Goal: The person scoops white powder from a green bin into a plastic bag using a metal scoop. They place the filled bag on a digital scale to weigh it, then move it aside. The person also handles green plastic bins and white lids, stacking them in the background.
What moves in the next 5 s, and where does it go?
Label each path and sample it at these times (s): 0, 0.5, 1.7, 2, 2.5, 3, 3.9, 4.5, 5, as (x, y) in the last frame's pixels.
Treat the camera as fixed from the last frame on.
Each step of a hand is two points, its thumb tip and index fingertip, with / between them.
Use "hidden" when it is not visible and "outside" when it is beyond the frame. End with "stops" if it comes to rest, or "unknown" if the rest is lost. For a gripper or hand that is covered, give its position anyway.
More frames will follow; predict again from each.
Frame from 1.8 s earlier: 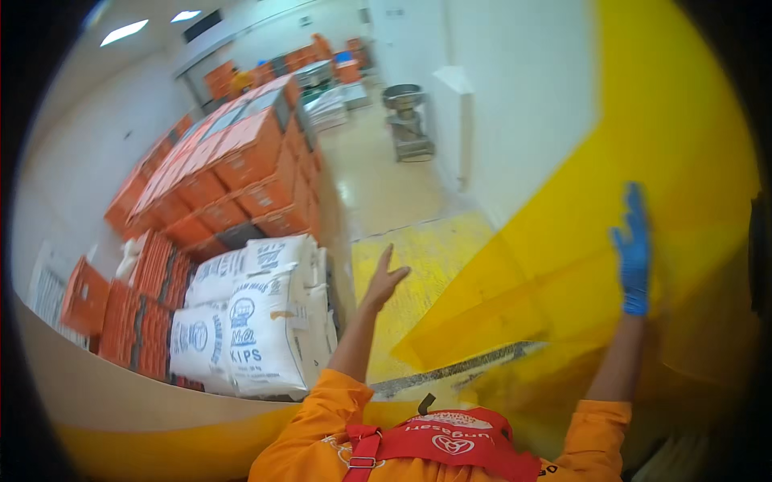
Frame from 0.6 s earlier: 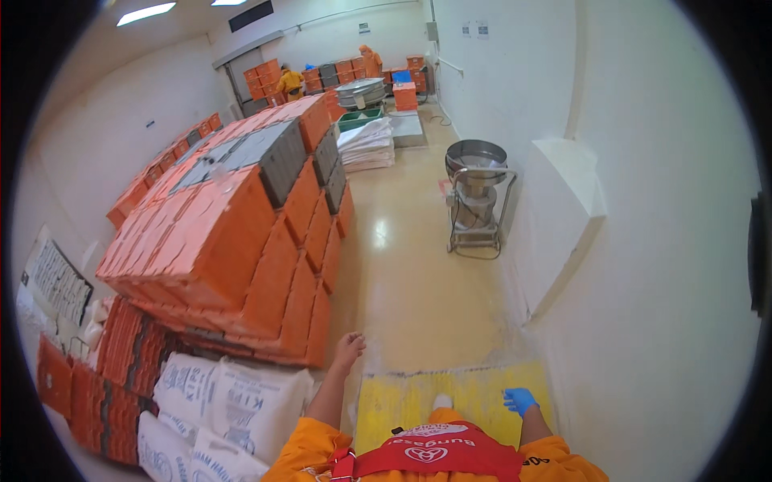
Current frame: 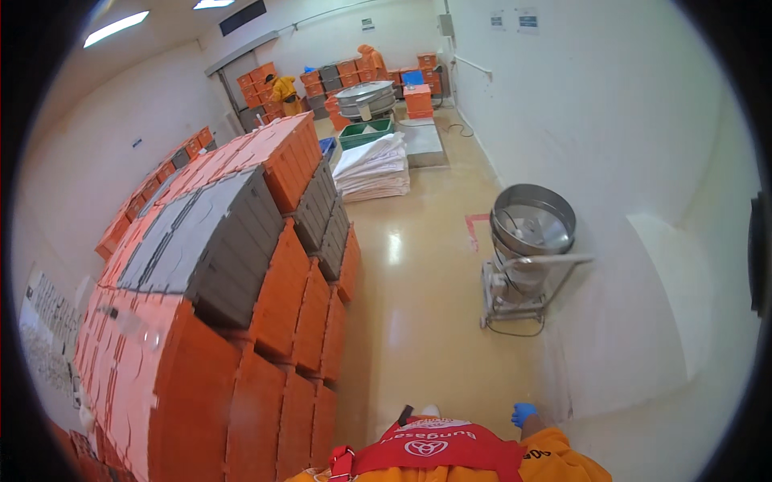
left hand: (356, 453)/(358, 457) (381, 252)/(383, 256) (345, 167)/(343, 172) (320, 166)/(318, 172) (281, 171)/(278, 178) (271, 213)/(274, 214) (204, 225)/(205, 225) (189, 217)/(190, 218) (190, 193)/(190, 194)
right hand: (505, 409)/(503, 411) (448, 280)/(449, 286) (403, 175)/(403, 175) (353, 152)/(354, 154) (336, 165)/(337, 167) (267, 183)/(269, 183) (214, 196)/(217, 199) (216, 190)/(219, 191) (225, 192)/(226, 193)

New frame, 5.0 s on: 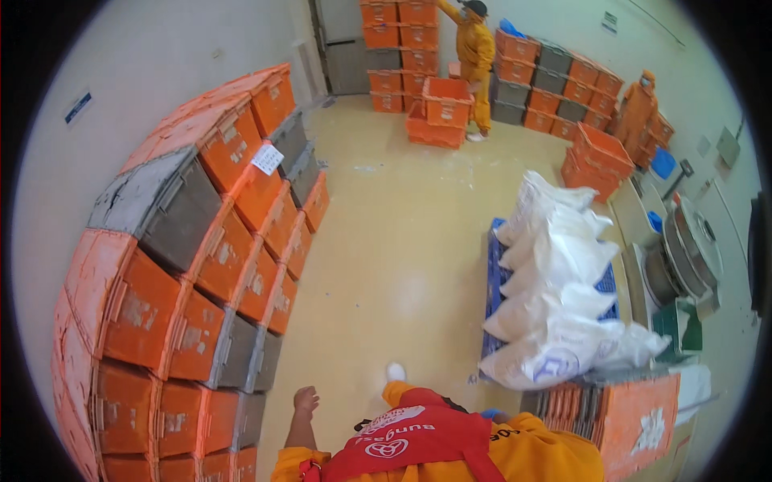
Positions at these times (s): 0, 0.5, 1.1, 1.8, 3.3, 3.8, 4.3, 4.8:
left hand: (317, 387)/(318, 389) (329, 322)/(329, 326) (361, 166)/(361, 169) (348, 157)/(348, 160) (303, 99)/(304, 100) (310, 83)/(311, 84) (324, 44)/(323, 43) (331, 37)/(328, 34)
right hand: (478, 416)/(477, 414) (430, 229)/(430, 233) (465, 225)/(467, 231) (417, 122)/(418, 126) (354, 83)/(355, 84) (353, 74)/(353, 76) (355, 77)/(355, 77) (349, 78)/(347, 81)

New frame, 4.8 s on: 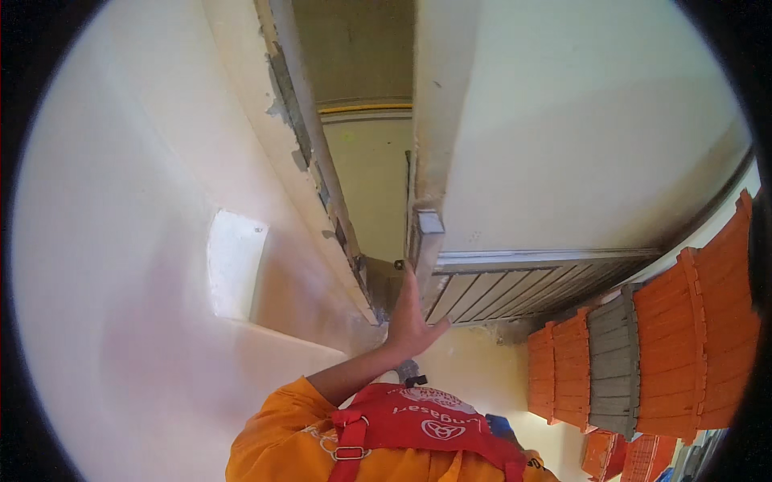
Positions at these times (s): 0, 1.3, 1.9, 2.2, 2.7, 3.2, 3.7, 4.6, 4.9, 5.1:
gray metal sliding door: (555, 181) (680, 220) (682, 257) (674, 232) (694, 278) (603, 334) (555, 372) hidden hidden hidden
left hand: (447, 317)/(407, 266) (576, 215)/(571, 183) (578, 217)/(600, 224) (545, 199)/(569, 222) (494, 240)/(494, 257) (415, 260)/(423, 281) (401, 298)/(413, 320) (309, 213)/(313, 217) (252, 175)/(254, 177) (244, 150)/(246, 155)
right hand: (490, 415)/(484, 416) (539, 366)/(534, 367) (517, 351)/(513, 351) (497, 295)/(495, 299) (427, 249)/(423, 253) (388, 217)/(391, 214) (386, 209)/(390, 207) (351, 150)/(356, 152) (342, 127)/(343, 127) (324, 132)/(325, 132)

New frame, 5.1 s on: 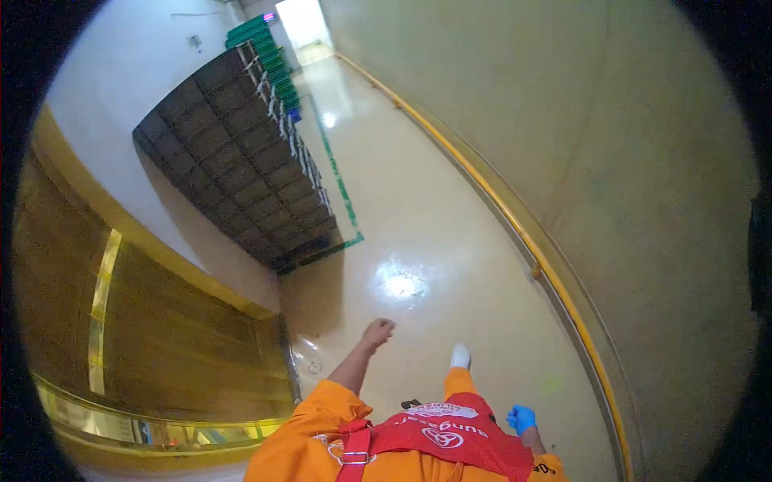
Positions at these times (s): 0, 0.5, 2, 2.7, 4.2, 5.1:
left hand: (394, 323)/(393, 324) (388, 323)/(387, 330) (379, 152)/(378, 158) (348, 124)/(349, 129) (324, 78)/(324, 80) (317, 72)/(317, 74)
right hand: (513, 406)/(512, 411) (536, 260)/(536, 263) (410, 102)/(412, 103) (378, 91)/(380, 92) (362, 67)/(365, 68) (346, 54)/(347, 54)

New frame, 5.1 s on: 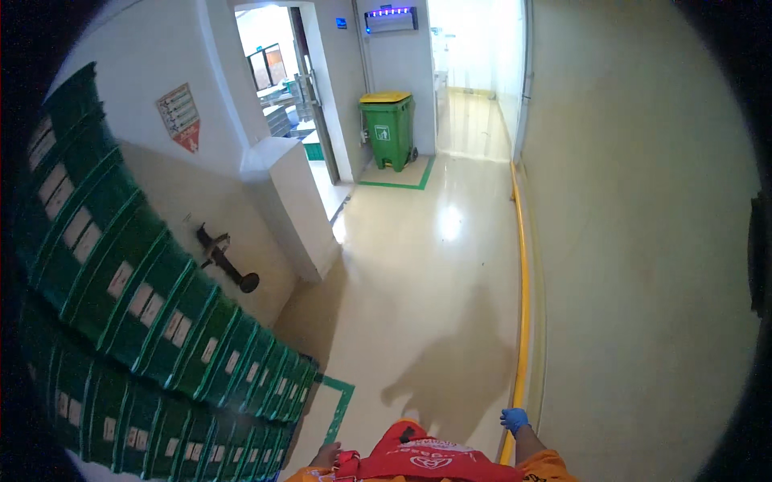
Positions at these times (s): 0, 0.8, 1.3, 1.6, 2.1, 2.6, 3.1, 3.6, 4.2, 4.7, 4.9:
left hand: (341, 445)/(341, 447) (382, 259)/(382, 263) (369, 247)/(372, 254) (355, 191)/(355, 197) (338, 202)/(337, 208) (307, 188)/(307, 192) (262, 172)/(263, 175) (263, 177)/(262, 182) (235, 149)/(235, 151) (220, 150)/(220, 151) (220, 144)/(219, 146)
right hand: (502, 410)/(500, 414) (477, 285)/(475, 289) (443, 201)/(443, 204) (439, 201)/(440, 203) (376, 163)/(377, 165) (339, 159)/(341, 160) (302, 153)/(303, 155) (281, 144)/(282, 146) (276, 138)/(277, 140) (258, 137)/(259, 138) (245, 132)/(245, 134)

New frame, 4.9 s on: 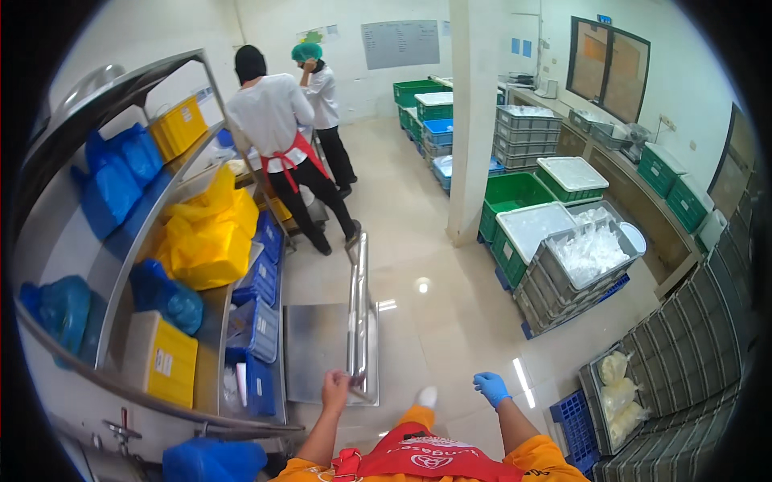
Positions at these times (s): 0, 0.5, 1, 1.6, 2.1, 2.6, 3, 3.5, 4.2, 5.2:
left hand: (348, 377)/(341, 373) (380, 278)/(360, 273) (370, 249)/(353, 257) (369, 233)/(356, 243) (397, 164)/(394, 167) (358, 213)/(359, 219) (371, 159)/(370, 164) (375, 123)/(375, 126) (370, 133)/(370, 137) (347, 119)/(349, 121)
right hand: (478, 379)/(475, 380) (533, 354)/(529, 358) (494, 264)/(495, 266) (465, 228)/(467, 232) (442, 181)/(444, 185) (435, 164)/(436, 165) (422, 145)/(423, 149) (437, 147)/(439, 148) (406, 106)/(406, 106) (377, 103)/(377, 104)

